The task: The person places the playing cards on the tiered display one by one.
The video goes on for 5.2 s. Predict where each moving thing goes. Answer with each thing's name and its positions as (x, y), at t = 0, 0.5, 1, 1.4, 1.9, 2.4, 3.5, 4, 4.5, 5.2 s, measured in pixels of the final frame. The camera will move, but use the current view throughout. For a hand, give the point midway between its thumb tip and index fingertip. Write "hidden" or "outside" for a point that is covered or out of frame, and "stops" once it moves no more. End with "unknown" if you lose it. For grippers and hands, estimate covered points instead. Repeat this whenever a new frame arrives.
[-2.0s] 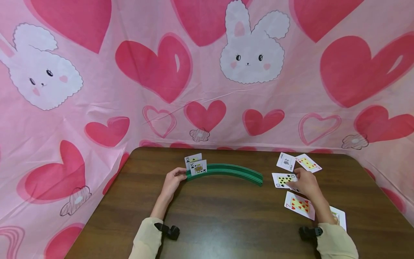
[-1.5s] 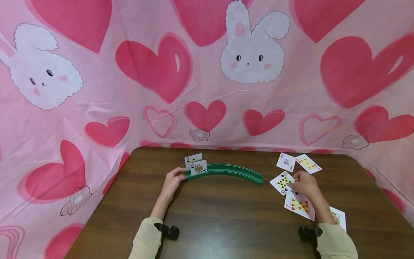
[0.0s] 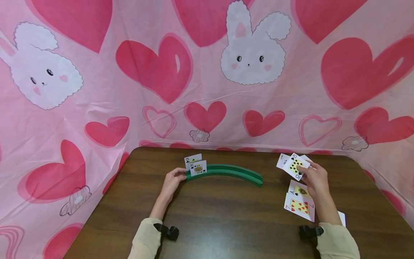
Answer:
ten of spades playing card: (296, 167) (286, 157) (275, 153) (266, 148) (255, 143) (242, 144) (217, 155) (215, 158) stops
right hand: (303, 164) (292, 155) (281, 149) (272, 145) (261, 142) (250, 142) (223, 153) (220, 156) (219, 158) (222, 157)

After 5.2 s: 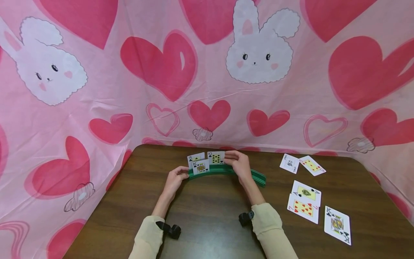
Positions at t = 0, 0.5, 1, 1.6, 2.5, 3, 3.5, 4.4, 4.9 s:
ace of spades playing card: (306, 193) (306, 193) (306, 193) (306, 193) (306, 193) (323, 172) (324, 166) (318, 162) (304, 153)
right hand: (225, 156) (265, 153) (297, 161) (311, 181) (313, 193) (329, 173) (330, 166) (325, 162) (308, 154)

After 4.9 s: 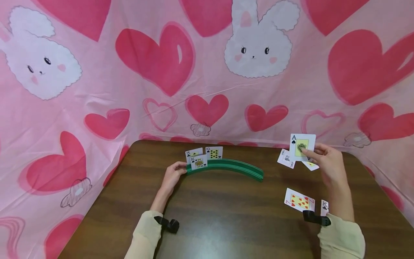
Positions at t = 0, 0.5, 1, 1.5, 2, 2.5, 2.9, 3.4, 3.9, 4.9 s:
ace of spades playing card: (302, 147) (287, 143) (278, 140) (272, 142) (268, 142) (263, 143) (248, 143) (232, 148) (220, 158) (217, 161)
right hand: (306, 149) (291, 144) (283, 138) (276, 139) (273, 139) (267, 139) (253, 141) (237, 147) (226, 157) (222, 160)

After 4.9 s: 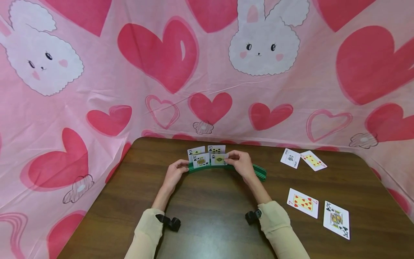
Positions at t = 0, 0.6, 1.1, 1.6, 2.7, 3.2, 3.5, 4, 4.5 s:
joker playing card: (290, 158) (290, 158) (290, 158) (290, 158) (287, 163) (283, 173) (282, 173) (281, 173) (297, 166)
right hand: (225, 159) (225, 160) (226, 159) (238, 154) (285, 168) (282, 171) (283, 180) (285, 177) (301, 167)

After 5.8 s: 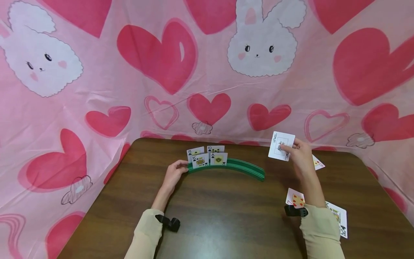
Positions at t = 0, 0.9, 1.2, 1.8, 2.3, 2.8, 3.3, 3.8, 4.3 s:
joker playing card: (281, 146) (257, 144) (252, 144) (244, 147) (240, 149) (237, 151) (236, 152) stops
right hand: (283, 142) (259, 138) (255, 138) (246, 142) (242, 145) (238, 147) (237, 148) (236, 148) (235, 152)

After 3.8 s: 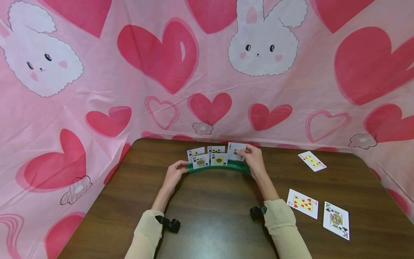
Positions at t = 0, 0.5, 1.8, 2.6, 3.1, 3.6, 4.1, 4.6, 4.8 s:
right hand: (237, 148) (236, 152) (269, 155) (296, 164) (306, 170) (320, 177) (330, 184) (333, 196) (331, 202)

